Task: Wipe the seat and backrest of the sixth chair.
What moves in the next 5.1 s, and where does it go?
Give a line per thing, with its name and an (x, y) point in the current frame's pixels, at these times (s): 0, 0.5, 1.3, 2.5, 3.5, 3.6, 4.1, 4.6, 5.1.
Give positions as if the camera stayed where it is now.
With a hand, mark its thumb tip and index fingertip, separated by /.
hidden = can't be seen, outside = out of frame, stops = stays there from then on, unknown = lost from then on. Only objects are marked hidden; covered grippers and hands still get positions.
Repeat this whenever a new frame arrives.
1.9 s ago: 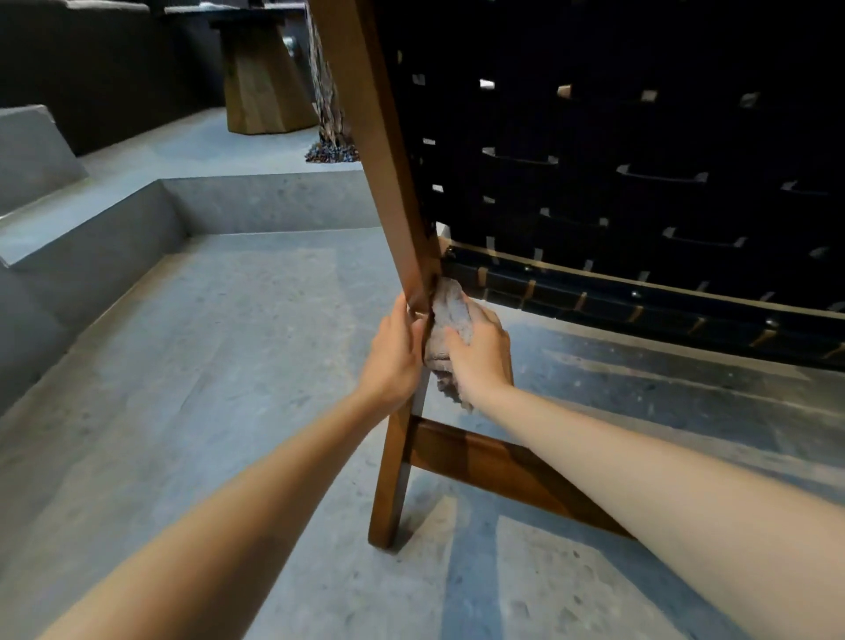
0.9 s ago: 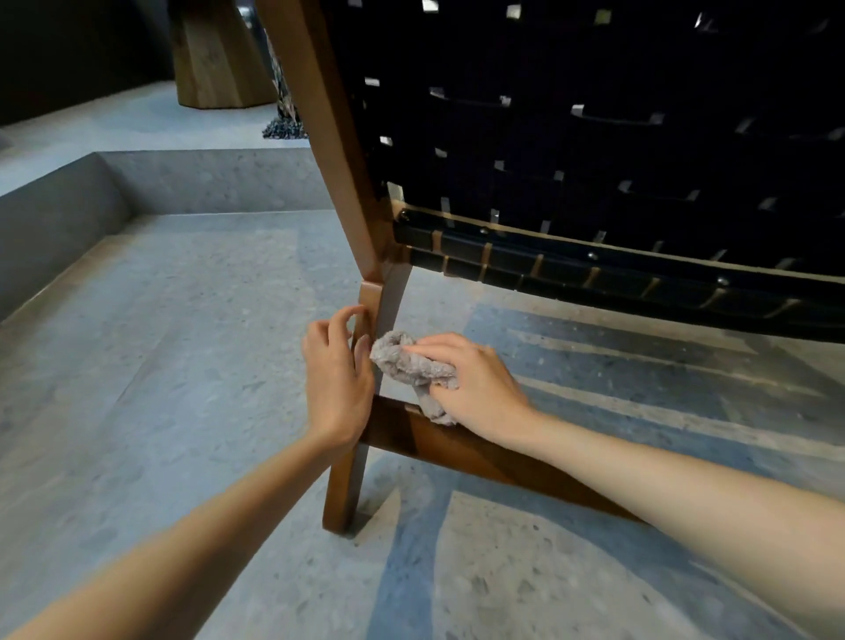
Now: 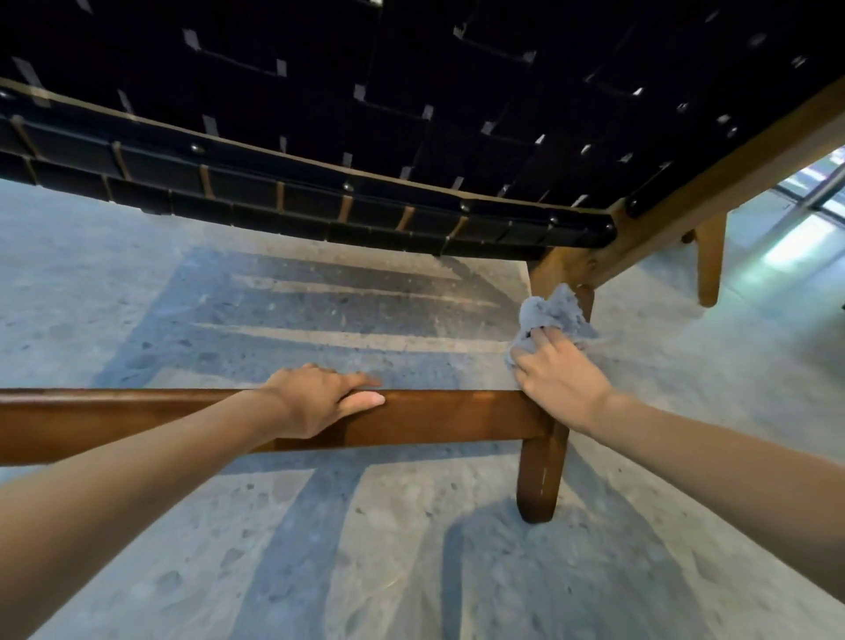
gray cleaning cloth: (552, 318) (558, 290) (512, 268) (274, 242) outside outside outside outside hidden
left hand: (381, 397)/(383, 379) (375, 394)/(378, 382) (350, 396)/(367, 385) (174, 357)/(196, 350) outside outside outside outside unknown
right hand: (532, 362)/(519, 352) (543, 323)/(529, 316) (504, 284)/(527, 244) (298, 293)/(271, 213) outside outside outside outside unknown

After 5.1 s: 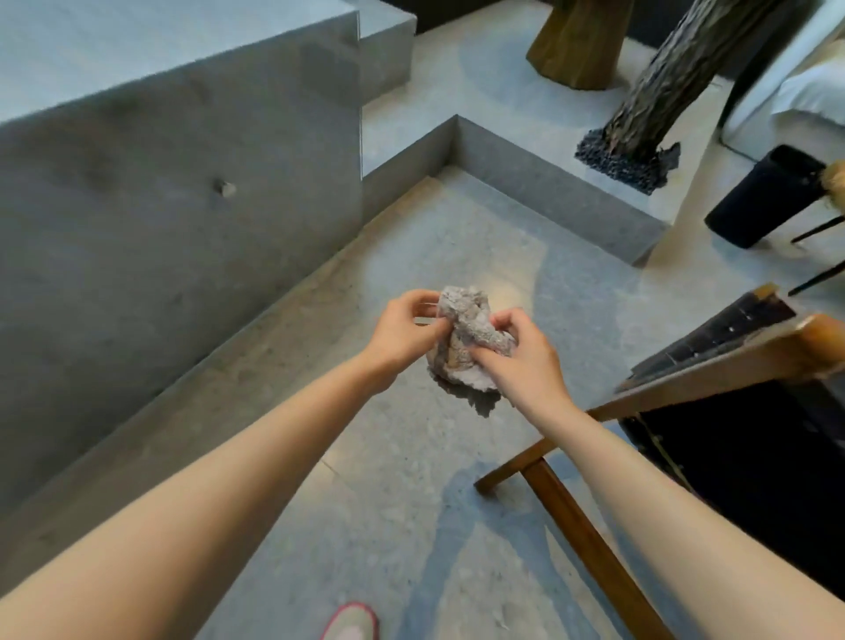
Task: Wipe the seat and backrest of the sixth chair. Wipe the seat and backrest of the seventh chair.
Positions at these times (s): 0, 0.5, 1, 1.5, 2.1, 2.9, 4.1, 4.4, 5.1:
gray cleaning cloth: (467, 346) (561, 12) outside outside outside outside outside (766, 469) outside
left hand: (451, 317)/(452, 303) outside outside outside outside outside (817, 386)/outside (716, 447)/(781, 478) (794, 330)/outside
right hand: (464, 340)/(484, 334) (557, 21)/(589, 5) outside outside outside outside outside outside outside

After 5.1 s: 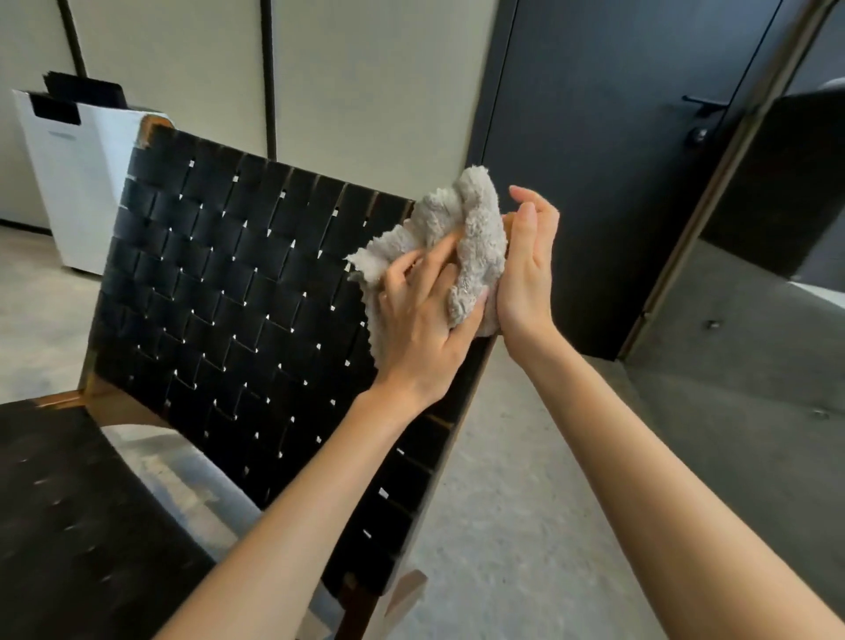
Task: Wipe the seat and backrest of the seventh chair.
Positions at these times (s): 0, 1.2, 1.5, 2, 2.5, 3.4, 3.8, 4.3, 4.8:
gray cleaning cloth: (442, 253) (487, 500) (606, 372) (494, 279) (464, 378) (396, 548) (375, 622) outside outside
left hand: (482, 287)/(467, 241) (457, 469)/(496, 440) (446, 360)/(458, 303) (430, 329)/(438, 268) (400, 432)/(396, 374) (341, 553)/(345, 501) (326, 597)/(334, 530) outside outside
right hand: (525, 208)/(508, 194) (499, 463)/(503, 419) (633, 352)/(647, 325) (488, 233)/(530, 193) (457, 356)/(513, 324) (388, 519)/(428, 487) (353, 622)/(401, 564) outside outside

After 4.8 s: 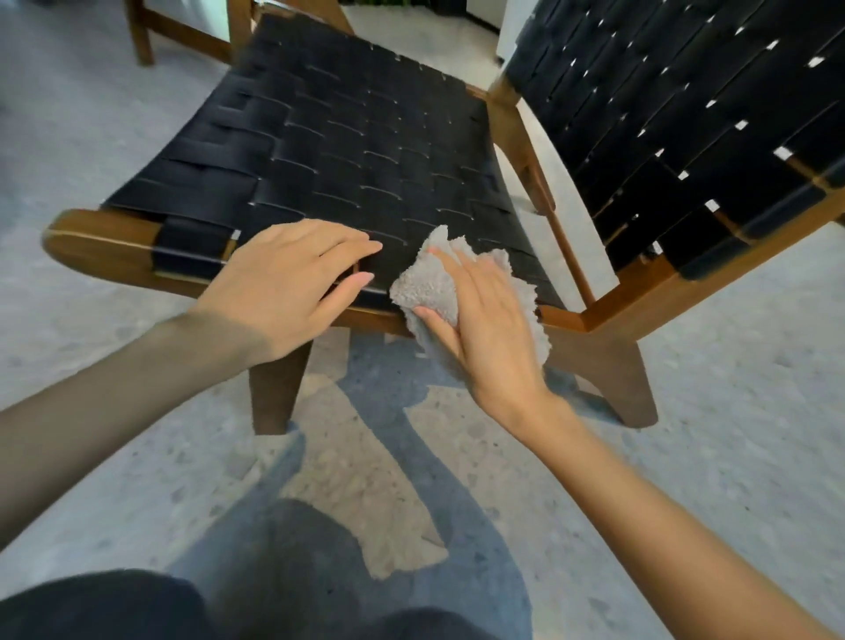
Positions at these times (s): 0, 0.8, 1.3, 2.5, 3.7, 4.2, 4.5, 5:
gray cleaning cloth: (462, 301) (212, 244) (160, 259) (274, 365) (272, 406) (274, 415) (276, 414) (276, 376)
left hand: (369, 275)/(376, 239) (86, 239)/(91, 186) (122, 331)/(85, 289) (225, 329)/(220, 326) (254, 407)/(250, 386) (256, 424)/(257, 411) (259, 425)/(258, 413) (263, 388)/(267, 366)
right hand: (417, 303)/(439, 246) (117, 262)/(133, 186) (121, 309)/(65, 219) (335, 355)/(331, 364) (281, 406)/(293, 373) (273, 425)/(283, 396) (270, 426)/(282, 396) (280, 392)/(278, 386)

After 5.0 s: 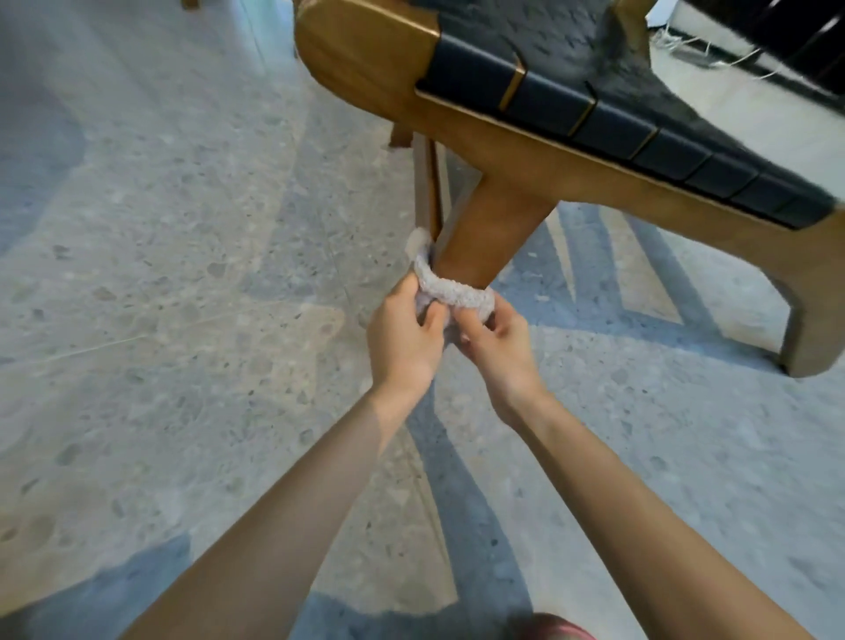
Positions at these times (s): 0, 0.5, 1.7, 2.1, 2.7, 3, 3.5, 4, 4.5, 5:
gray cleaning cloth: (449, 289) (512, 230) (618, 130) (840, 213) outside (840, 257) (817, 335) (814, 355) outside outside
left hand: (435, 302)/(436, 278) (479, 203)/(484, 213) (591, 127)/(574, 18) (818, 208)/(802, 130) outside/(759, 265) (820, 271)/(763, 271) (818, 345)/(790, 326) (821, 361)/(804, 352) (844, 289)/(827, 301) outside
right hand: (456, 308)/(447, 303) (547, 229)/(520, 226) (684, 165)/(709, 140) outside outside outside outside (836, 351)/(834, 335) outside outside

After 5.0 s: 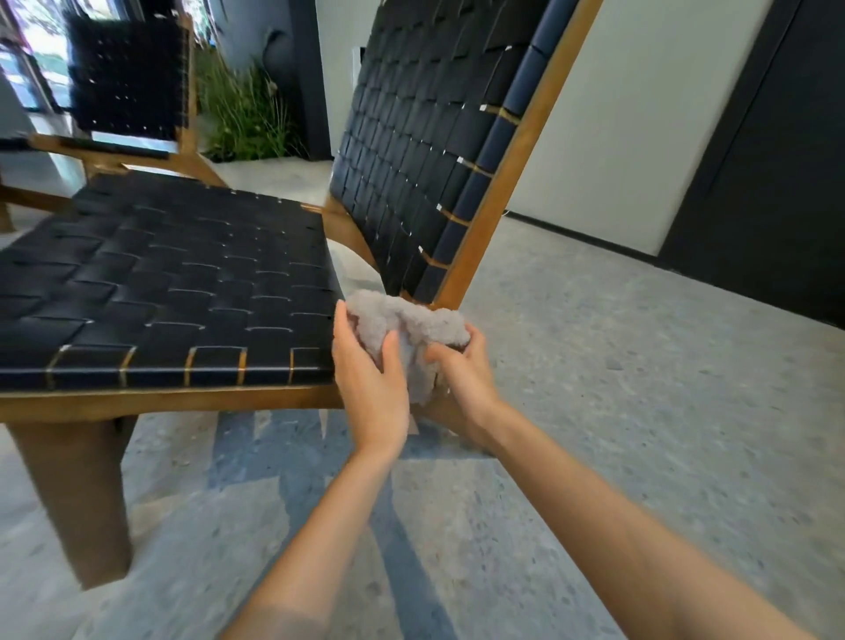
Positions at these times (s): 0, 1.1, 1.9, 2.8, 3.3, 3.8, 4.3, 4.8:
gray cleaning cloth: (407, 337) outside (443, 283) (277, 448) (17, 541) (37, 477) (85, 559) (37, 520)
left hand: (395, 328)/(347, 294) outside (438, 269)/(424, 229) (267, 421)/(268, 396) outside outside/(4, 408) (46, 550)/(54, 526) (17, 510)/outside
right hand: (420, 341)/(448, 318) outside (449, 291)/(444, 289) (287, 420)/(300, 400) (103, 516)/(89, 482) outside/(20, 337) outside/(27, 342) outside/(33, 341)

